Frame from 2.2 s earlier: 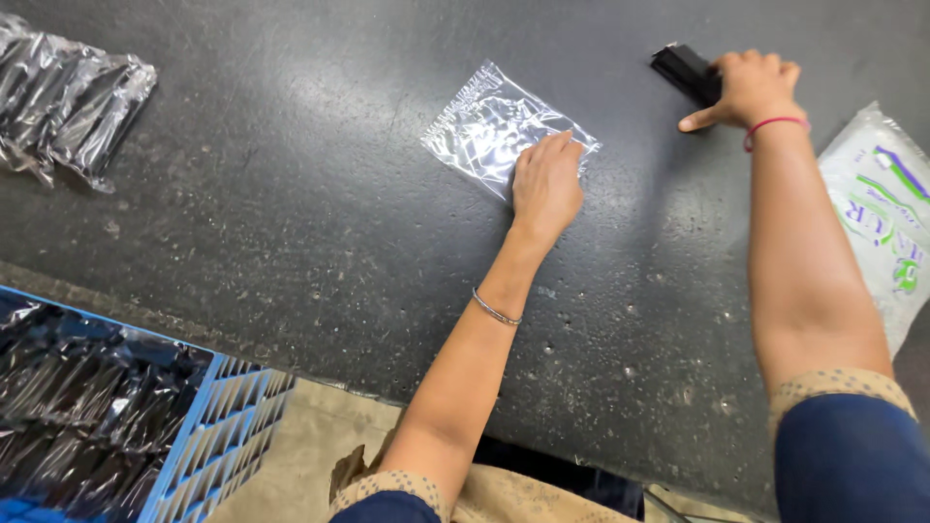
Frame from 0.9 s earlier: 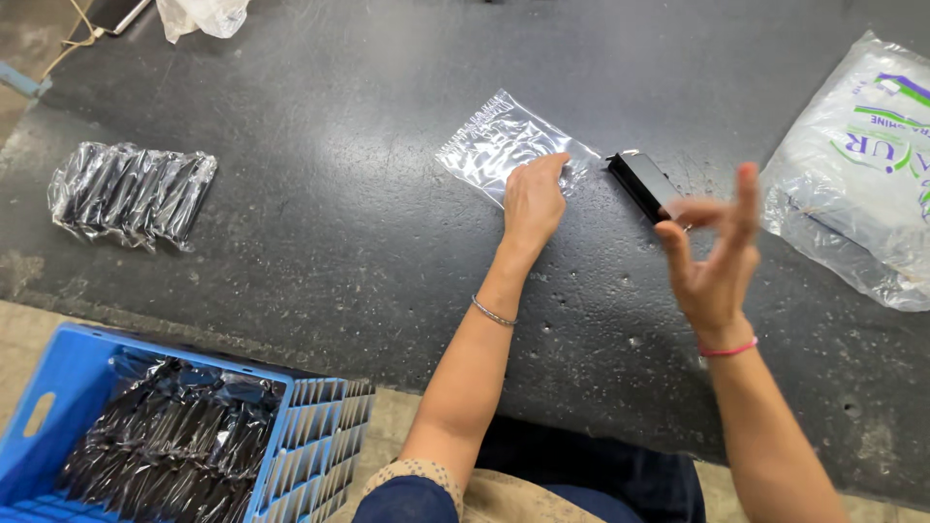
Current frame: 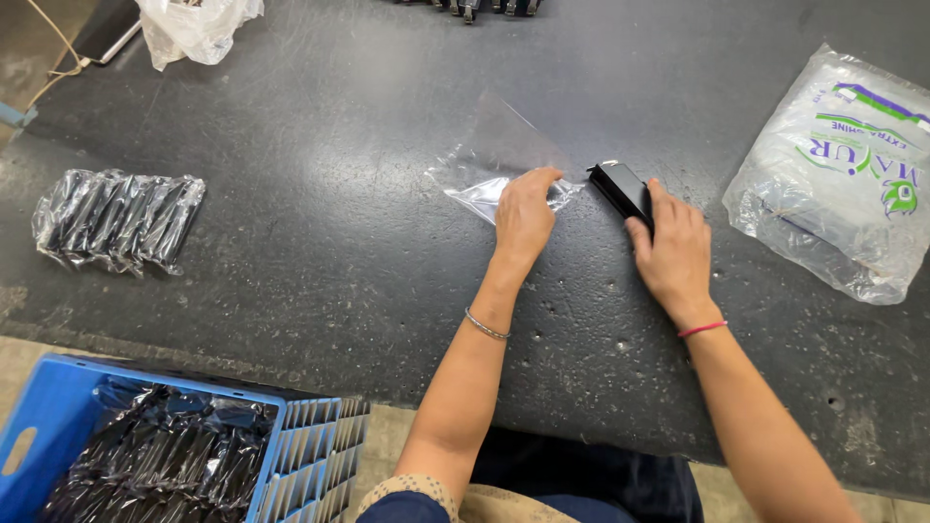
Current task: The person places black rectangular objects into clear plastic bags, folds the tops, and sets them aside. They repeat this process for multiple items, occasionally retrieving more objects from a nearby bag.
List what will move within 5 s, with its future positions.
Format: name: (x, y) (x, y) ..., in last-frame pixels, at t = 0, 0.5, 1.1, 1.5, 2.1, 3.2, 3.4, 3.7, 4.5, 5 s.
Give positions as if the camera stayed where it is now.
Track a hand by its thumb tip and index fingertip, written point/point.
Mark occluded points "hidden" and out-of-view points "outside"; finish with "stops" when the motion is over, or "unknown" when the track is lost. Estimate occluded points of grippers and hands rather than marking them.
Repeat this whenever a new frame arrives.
black rectangular object: (623, 196) (637, 199) (622, 222) (626, 222) (627, 218) (639, 188) (645, 205) (627, 207) (620, 267) (599, 254)
small clear plastic bag: (501, 163) (500, 194) (565, 187) (574, 166) (586, 166) (634, 185) (634, 203) (629, 208) (623, 264) (613, 252)
left hand: (539, 193)/(556, 171) (534, 190)/(551, 159) (576, 187)/(585, 173) (601, 185)/(602, 178) (618, 211)/(621, 200) (661, 262)/(667, 247) (668, 268)/(675, 254) (666, 282)/(692, 273) (638, 225)/(657, 192) (596, 210)/(595, 192)
right hand: (631, 224)/(655, 184) (654, 216)/(647, 200) (635, 232)/(628, 219) (649, 222)/(618, 223) (657, 217)/(629, 221) (655, 223)/(631, 197) (658, 219)/(620, 212) (646, 234)/(630, 229) (639, 244)/(631, 223) (743, 189)/(732, 189)

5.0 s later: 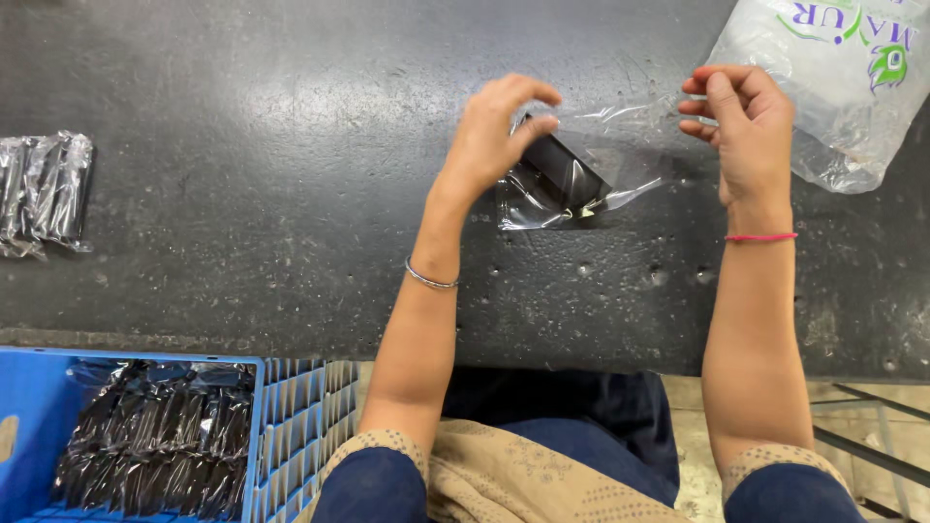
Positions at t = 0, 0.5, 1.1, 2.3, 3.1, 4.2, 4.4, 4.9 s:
black rectangular object: (558, 171) (561, 195) (562, 199) (581, 140) (562, 172) (565, 163) (563, 176) (585, 160)
small clear plastic bag: (574, 167) (567, 193) (565, 199) (576, 120) (564, 160) (571, 151) (568, 166) (590, 148)
left hand: (553, 120)/(549, 98) (561, 159)/(539, 123) (574, 160)/(553, 155) (507, 56)/(471, 25) (571, 113)/(555, 110) (590, 126)/(576, 71) (589, 120)/(562, 75) (584, 122)/(589, 79)
right hand: (714, 76)/(702, 77) (694, 87)/(684, 85) (670, 99)/(662, 96) (614, 125)/(606, 110) (590, 154)/(577, 138) (594, 147)/(590, 125) (584, 154)/(584, 123) (596, 144)/(598, 114)

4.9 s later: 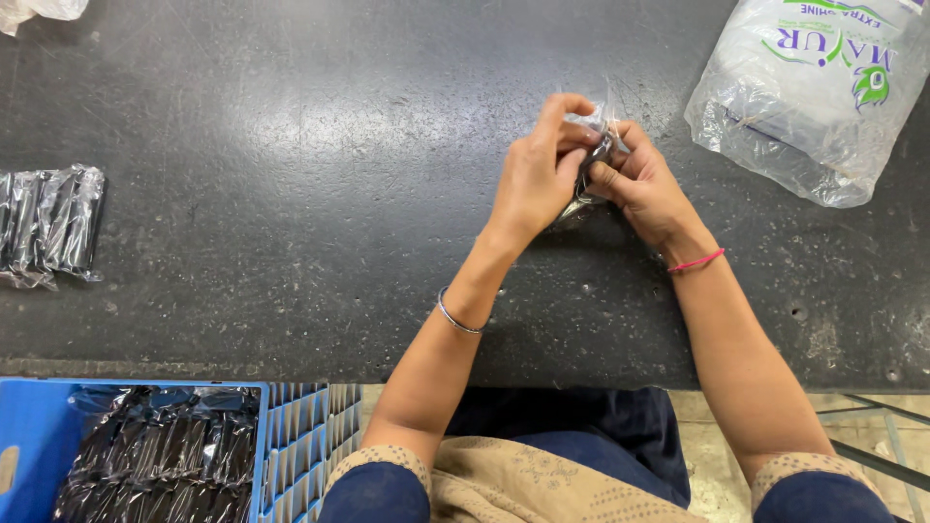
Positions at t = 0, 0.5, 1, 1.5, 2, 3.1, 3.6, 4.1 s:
black rectangular object: (584, 180) (579, 185) (565, 203) (558, 198) (573, 190) (591, 171) stops
small clear plastic bag: (589, 169) (582, 165) (569, 193) (563, 192) (576, 186) (602, 159) (592, 165) (594, 162)
left hand: (582, 144)/(585, 104) (590, 150)/(536, 80) (577, 154)/(570, 139) (580, 152)/(573, 115) (597, 134)/(601, 109) (612, 161)/(596, 140) (609, 170)/(596, 136) (606, 170)/(608, 117)
right hand: (594, 165)/(595, 135) (596, 169)/(599, 136) (584, 182)/(580, 153) (591, 172)/(586, 148) (583, 172)/(582, 144) (616, 156)/(607, 139) stops

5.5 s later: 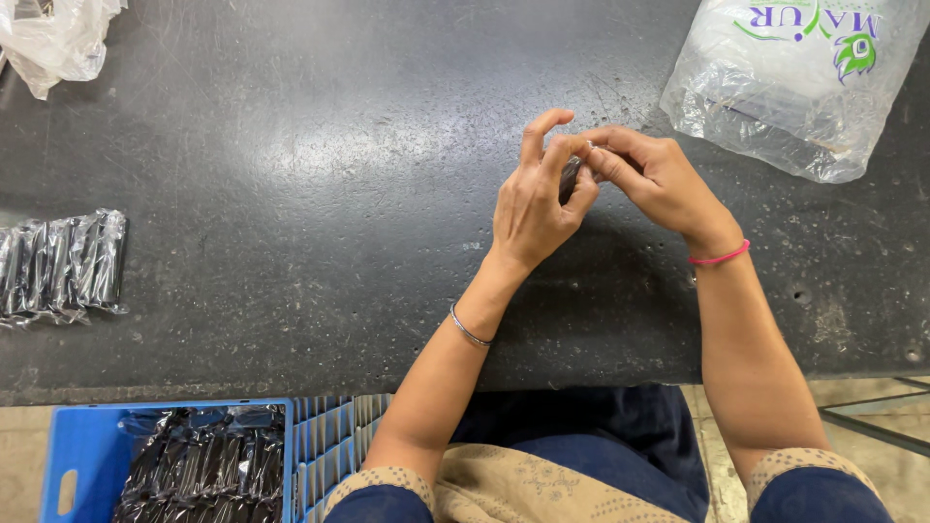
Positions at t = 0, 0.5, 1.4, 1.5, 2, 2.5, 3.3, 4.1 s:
black rectangular object: (568, 179) (566, 173) (539, 171) (536, 167) (545, 170) (573, 168) (592, 131) (219, 220)
small clear plastic bag: (573, 171) (570, 166) (542, 165) (538, 163) (549, 164) (575, 162) (590, 124) (219, 218)
left hand: (589, 170)/(577, 145) (584, 166)/(571, 133) (560, 160)/(550, 137) (559, 158)/(547, 136) (567, 160)/(553, 133) (589, 161)/(582, 129) (595, 127)/(573, 101) (213, 198)/(178, 169)
right hand: (592, 157)/(576, 145) (591, 141)/(581, 139) (561, 145)/(551, 143) (560, 146)/(550, 143) (570, 142)/(561, 141) (593, 136)/(592, 129) (619, 116)/(604, 113) (620, 98)/(611, 101)

